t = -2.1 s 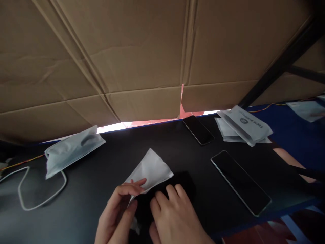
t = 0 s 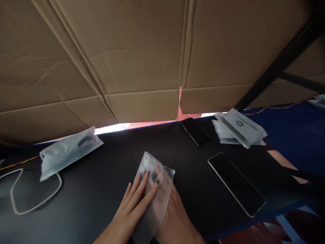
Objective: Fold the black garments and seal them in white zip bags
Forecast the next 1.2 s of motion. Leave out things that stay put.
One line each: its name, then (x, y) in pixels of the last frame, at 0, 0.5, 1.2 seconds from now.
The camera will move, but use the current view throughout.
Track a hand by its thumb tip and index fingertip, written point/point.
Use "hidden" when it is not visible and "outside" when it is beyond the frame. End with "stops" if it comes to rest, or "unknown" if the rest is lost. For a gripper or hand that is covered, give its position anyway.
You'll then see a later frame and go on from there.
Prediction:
white translucent zip bag: (151, 195) (147, 192) (150, 188)
black garment: (151, 198) (149, 194) (153, 190)
left hand: outside/(154, 191) (143, 205)/(145, 177) (148, 206)/(145, 177)
right hand: (143, 206)/(145, 174) (164, 211)/(157, 200) (159, 219)/(153, 216)

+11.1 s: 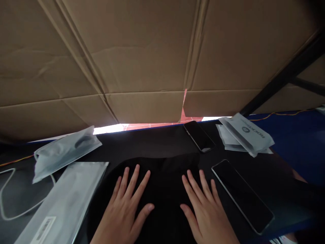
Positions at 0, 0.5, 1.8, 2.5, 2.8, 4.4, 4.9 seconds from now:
white translucent zip bag: (63, 205) (63, 205) (63, 205) (63, 205) (63, 205) (63, 205) (120, 196)
black garment: (164, 202) (163, 208) (148, 204) (151, 210) (173, 213) (153, 207) (149, 209)
left hand: (150, 200)/(150, 174) (137, 160)/(139, 163) (161, 225)/(174, 206) unknown
right hand: (183, 202)/(182, 176) (197, 161)/(193, 153) (189, 217)/(176, 208) (212, 212)/(201, 207) (213, 209)/(202, 206) (198, 211)/(193, 186) outside/(156, 237)

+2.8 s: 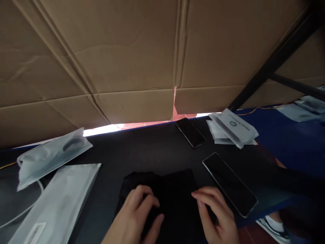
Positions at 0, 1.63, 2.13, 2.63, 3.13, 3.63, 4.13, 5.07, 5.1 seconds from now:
white translucent zip bag: (56, 207) (56, 207) (108, 195) (109, 209) (108, 186) (120, 194) (121, 201) (117, 213) (117, 212)
black garment: (164, 207) (145, 204) (140, 206) (149, 194) (146, 205) (148, 196) (147, 199) stops
right hand: (201, 200)/(191, 198) (188, 203)/(182, 180) (156, 238)/(146, 231) (126, 242)/(136, 242) (159, 211)/(144, 201) (136, 224)/(136, 217) (123, 243)/(124, 236) outside outside

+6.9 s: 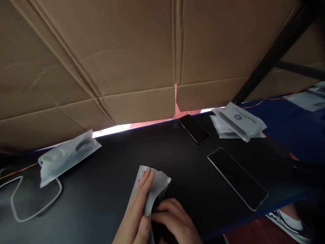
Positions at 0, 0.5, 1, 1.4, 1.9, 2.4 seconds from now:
white translucent zip bag: (148, 200) (155, 200) (161, 203) (160, 202) (165, 206) (146, 200)
black garment: (156, 207) (157, 203) (162, 203) (161, 204) (165, 213) (146, 203)
left hand: (147, 210)/(150, 175) (154, 210)/(153, 178) (157, 202)/(154, 176) (159, 185)/(165, 166) (170, 172)/(173, 183) (147, 165)/(146, 154)
right hand: (160, 236)/(146, 217) (158, 224)/(151, 209) unknown

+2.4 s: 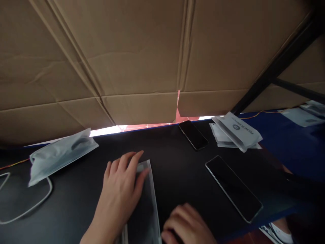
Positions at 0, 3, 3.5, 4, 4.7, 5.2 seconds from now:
white translucent zip bag: (142, 207) hidden hidden (157, 204) (122, 202) (72, 215)
black garment: (142, 210) hidden hidden (164, 205) (167, 204) (184, 196)

